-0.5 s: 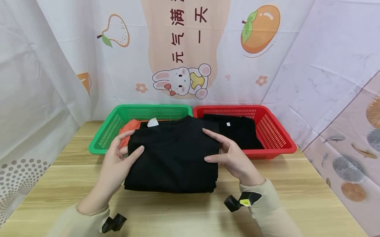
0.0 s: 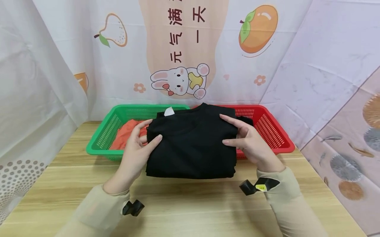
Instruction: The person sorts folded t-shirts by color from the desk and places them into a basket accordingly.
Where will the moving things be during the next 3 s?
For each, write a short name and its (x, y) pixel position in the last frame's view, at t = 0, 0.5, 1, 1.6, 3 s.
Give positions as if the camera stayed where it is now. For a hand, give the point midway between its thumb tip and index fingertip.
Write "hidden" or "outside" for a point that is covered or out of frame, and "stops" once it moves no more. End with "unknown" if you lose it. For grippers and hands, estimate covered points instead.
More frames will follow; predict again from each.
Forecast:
folded black t-shirt: (192, 143) (205, 135) (215, 130) (225, 124) hidden
left hand: (154, 128) (169, 121) (179, 115) (191, 109) unknown
right hand: (220, 128) (231, 117) (239, 112) (248, 106) unknown

